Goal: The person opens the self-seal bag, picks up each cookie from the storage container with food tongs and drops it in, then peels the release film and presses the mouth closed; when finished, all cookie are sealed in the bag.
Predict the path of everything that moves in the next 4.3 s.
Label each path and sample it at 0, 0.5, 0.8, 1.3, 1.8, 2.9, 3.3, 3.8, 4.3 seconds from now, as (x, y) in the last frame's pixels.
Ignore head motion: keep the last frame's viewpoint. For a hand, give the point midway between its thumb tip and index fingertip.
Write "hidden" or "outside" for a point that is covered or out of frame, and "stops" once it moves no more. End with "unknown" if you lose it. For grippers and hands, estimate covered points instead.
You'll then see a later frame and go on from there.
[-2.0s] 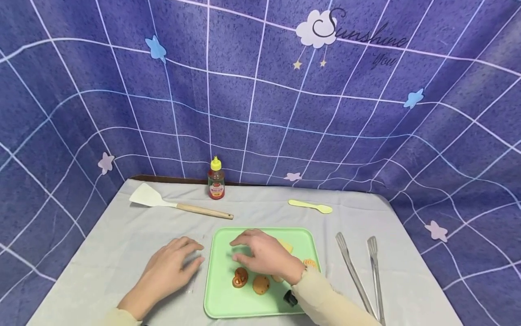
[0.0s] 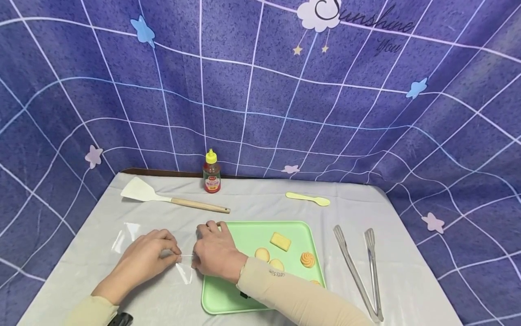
clear plastic self-seal bag: (155, 254) (154, 255) (154, 254) (155, 253) (156, 254) (168, 240) (168, 254) (163, 266) (159, 265)
left hand: (174, 256) (172, 255) (179, 254) (180, 254) (180, 253) (161, 244) (154, 240) (157, 246) (177, 255)
right hand: (190, 263) (191, 263) (192, 263) (186, 256) (189, 258) (190, 227) (189, 242) (188, 258) (187, 267)

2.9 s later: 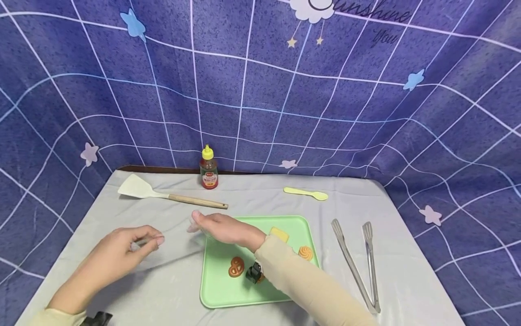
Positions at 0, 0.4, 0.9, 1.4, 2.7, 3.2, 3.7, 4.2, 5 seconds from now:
clear plastic self-seal bag: (163, 237) (164, 251) (159, 263) (156, 263) (157, 255) (160, 254) (165, 251) stops
metal food tongs: (360, 263) (360, 263) (360, 263) (360, 263) (360, 263) (360, 263) (361, 260) (355, 252) (345, 245)
left hand: (157, 241) (151, 238) (155, 243) (174, 251) (165, 245) (169, 247) (171, 252) (171, 250) (173, 248)
right hand: (187, 224) (186, 239) (186, 254) (185, 263) (186, 266) (244, 230) (363, 247) (357, 251) (343, 249)

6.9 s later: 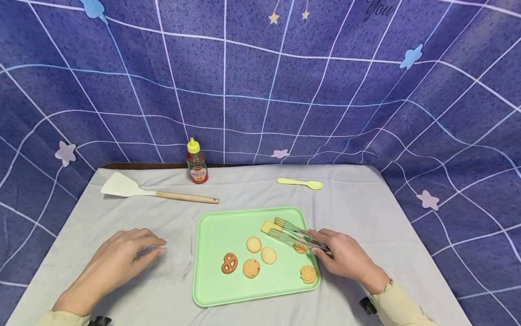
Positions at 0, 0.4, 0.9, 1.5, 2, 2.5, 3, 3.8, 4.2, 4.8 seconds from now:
metal food tongs: (300, 236) (296, 235) (256, 237) (213, 248) (208, 250) (203, 252) (191, 254) (173, 256) (196, 253) (301, 235)
rectangular yellow cookie: (271, 228) (265, 228) (224, 237) (183, 253) (177, 256) (172, 258) (164, 258) (157, 264) (153, 267) (153, 267)
right hand: (304, 240) (300, 240) (263, 241) (223, 248) (218, 248) (213, 250) (202, 253) (187, 258) (205, 251) (304, 237)

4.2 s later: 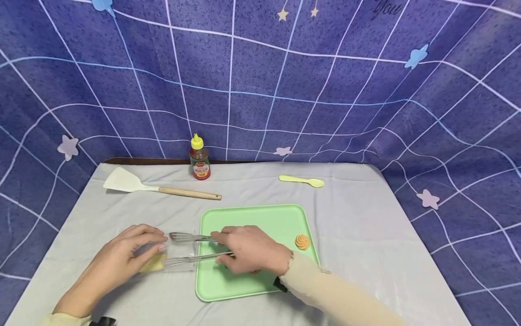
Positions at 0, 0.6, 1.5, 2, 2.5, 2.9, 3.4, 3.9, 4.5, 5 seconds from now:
metal food tongs: (202, 248) (305, 232) (335, 245) (323, 235) (326, 235) (328, 238) (330, 237) (324, 235) stops
orange swirl cookie: (302, 242) (302, 242) (303, 240) (294, 229) stops
right hand: (209, 247) (307, 234) (339, 247) (328, 240) (330, 239) (332, 242) (333, 241) (327, 238) stops

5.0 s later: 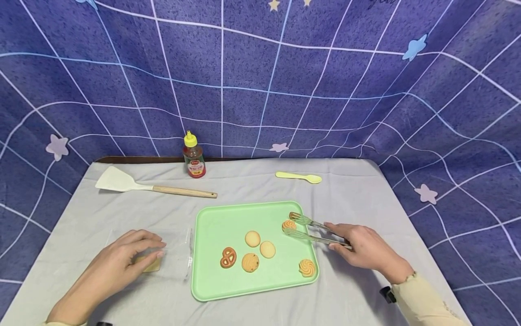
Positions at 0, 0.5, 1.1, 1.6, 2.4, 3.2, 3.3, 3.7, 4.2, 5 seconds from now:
metal food tongs: (318, 232) (317, 232) (295, 234) (252, 237) (209, 251) (186, 252) (185, 252) (198, 250) (200, 250) (291, 237)
orange swirl cookie: (289, 226) (287, 226) (265, 231) (222, 240) (181, 258) (161, 258) (160, 258) (174, 260) stops
right hand: (322, 235) (320, 235) (300, 237) (260, 238) (218, 248) (197, 249) (196, 249) (207, 248) (209, 247) (295, 241)

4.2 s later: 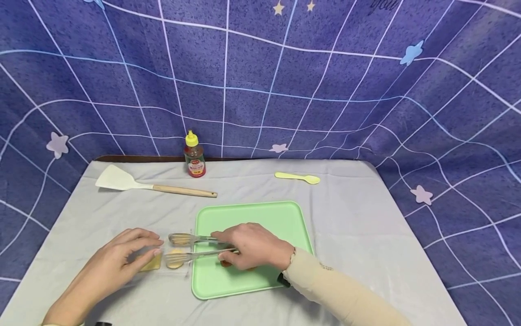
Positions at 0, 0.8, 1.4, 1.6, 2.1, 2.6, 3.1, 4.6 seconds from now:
metal food tongs: (201, 248) (292, 236) (330, 252) (337, 259) (340, 265) (327, 247) (327, 242) (325, 241)
orange swirl cookie: (307, 267) (307, 267) (307, 267) (307, 267) (307, 266) (299, 246) (298, 241) (293, 239)
right hand: (210, 246) (295, 240) (334, 257) (341, 263) (345, 268) (330, 251) (330, 245) (330, 244)

